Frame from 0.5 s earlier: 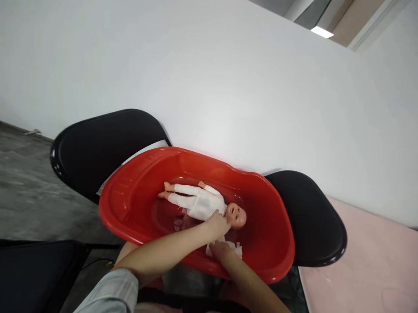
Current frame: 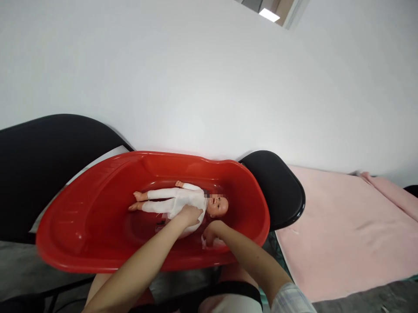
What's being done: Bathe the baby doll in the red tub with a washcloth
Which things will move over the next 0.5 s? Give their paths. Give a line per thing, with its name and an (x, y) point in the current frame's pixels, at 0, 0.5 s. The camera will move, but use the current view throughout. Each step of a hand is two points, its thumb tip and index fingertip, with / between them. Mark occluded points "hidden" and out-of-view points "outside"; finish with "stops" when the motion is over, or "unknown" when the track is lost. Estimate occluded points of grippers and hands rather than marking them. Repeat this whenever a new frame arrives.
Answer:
left hand: (198, 221)/(201, 214) (197, 216)/(202, 202)

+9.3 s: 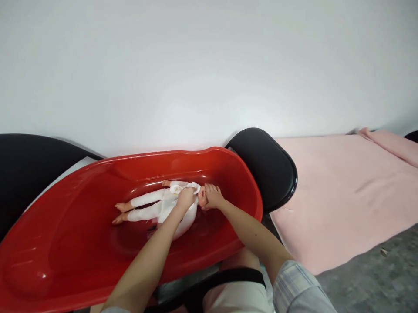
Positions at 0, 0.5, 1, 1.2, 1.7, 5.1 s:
pale pink washcloth: (185, 187) (197, 212) (185, 182) (189, 183) (189, 188) (147, 198)
left hand: (192, 195)/(197, 192) (199, 204)/(199, 200) (179, 183)/(181, 178) (187, 187)/(190, 180) (196, 196)/(200, 194) (129, 212)/(137, 202)
right hand: (202, 210)/(204, 184) (204, 210)/(204, 185) (203, 210)/(204, 184) (203, 210)/(204, 184) (203, 211)/(203, 184) (143, 206)/(142, 201)

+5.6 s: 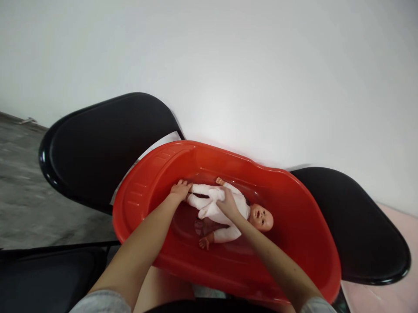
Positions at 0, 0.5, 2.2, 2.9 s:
pale pink washcloth: (216, 197) (229, 205) (198, 190) (229, 199)
right hand: (218, 202)/(217, 187) (232, 219)/(229, 203) (198, 197)/(197, 186) (235, 207)/(229, 197)

